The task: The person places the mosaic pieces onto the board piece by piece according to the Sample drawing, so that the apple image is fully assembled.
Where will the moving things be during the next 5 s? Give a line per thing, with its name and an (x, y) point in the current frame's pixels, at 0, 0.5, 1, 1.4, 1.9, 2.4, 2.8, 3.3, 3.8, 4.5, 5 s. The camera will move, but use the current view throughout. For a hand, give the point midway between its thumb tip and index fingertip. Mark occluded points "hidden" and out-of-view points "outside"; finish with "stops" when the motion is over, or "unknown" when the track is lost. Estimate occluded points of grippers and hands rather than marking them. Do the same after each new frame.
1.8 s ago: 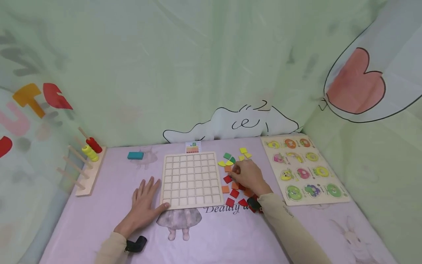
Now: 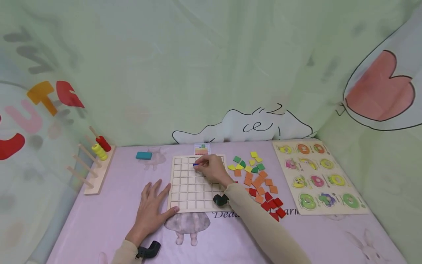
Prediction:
green quarter-circle tile: (243, 164) (243, 164) (243, 164) (243, 164) (243, 164) (243, 164) (237, 160) (236, 155) (234, 149) (210, 153) (199, 159)
right hand: (205, 166) (201, 169) (201, 168) (201, 168) (231, 155) (251, 166) (247, 162) (245, 158) (242, 148) (221, 152) (209, 158)

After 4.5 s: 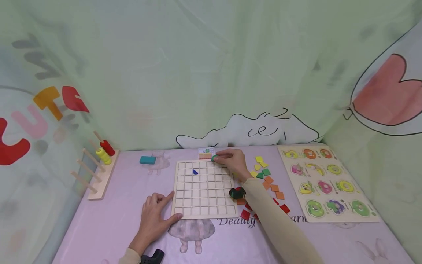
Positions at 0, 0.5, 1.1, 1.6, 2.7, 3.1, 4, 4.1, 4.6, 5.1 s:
green quarter-circle tile: (214, 157) (203, 163) stops
green square tile: (237, 161) (237, 161) (237, 161) (237, 161) (237, 161) (234, 162) (226, 155) (222, 155) (210, 163) (209, 164)
right hand: (225, 156) (213, 163) (214, 163) (214, 164) (246, 162) (244, 162) (236, 156) (232, 156) (221, 164) (220, 163)

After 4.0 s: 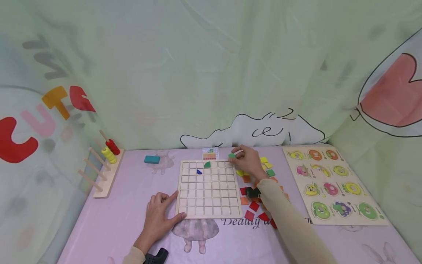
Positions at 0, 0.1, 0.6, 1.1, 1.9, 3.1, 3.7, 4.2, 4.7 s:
green square tile: (231, 155) (227, 156) (215, 163) stops
green quarter-circle tile: hidden hidden hidden hidden hidden (259, 168) (232, 165) (215, 168) (214, 170)
right hand: (240, 156) (237, 157) (225, 164) (224, 164) (268, 172) (265, 169) (240, 164) (224, 170) (225, 170)

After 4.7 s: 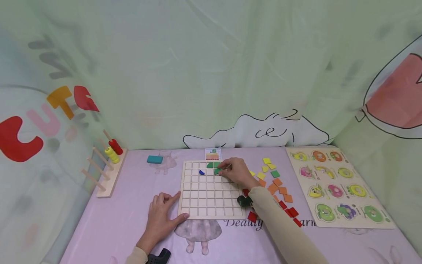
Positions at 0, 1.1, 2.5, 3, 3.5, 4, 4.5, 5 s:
green square tile: (275, 174) (275, 174) (257, 162) (224, 163) (211, 170) stops
right hand: (228, 170) (285, 167) (266, 162) (235, 164) (221, 171) (221, 171) (225, 170) (253, 171)

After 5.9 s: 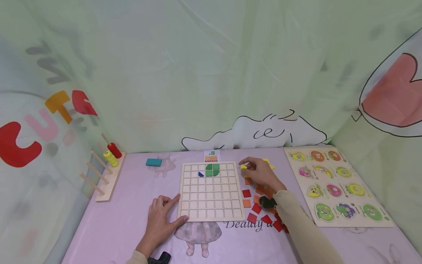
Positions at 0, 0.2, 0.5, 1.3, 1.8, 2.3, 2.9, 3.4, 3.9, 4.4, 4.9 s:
yellow square tile: (243, 166) (235, 167) (216, 169) (186, 180) stops
yellow square tile: hidden hidden hidden hidden hidden hidden hidden (258, 176) (255, 168) (214, 172) (194, 180)
right hand: (250, 167) (244, 167) (227, 168) (197, 180) (198, 180) (210, 176) (265, 173) (266, 178) (258, 169) (224, 172) (204, 181)

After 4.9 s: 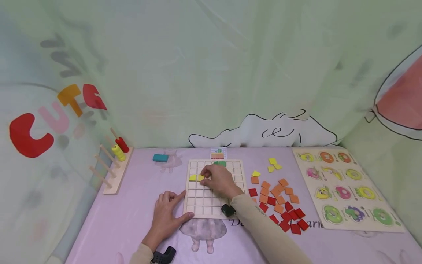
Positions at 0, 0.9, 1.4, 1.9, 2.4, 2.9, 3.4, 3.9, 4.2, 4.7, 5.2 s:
yellow square tile: (256, 174) (256, 174) (257, 171) (257, 169) (238, 163) (211, 173) (207, 177) stops
right hand: (211, 179) (225, 172) (267, 173) (264, 169) (244, 162) (221, 174) (218, 177) (221, 175) (250, 163) (276, 168) (270, 165)

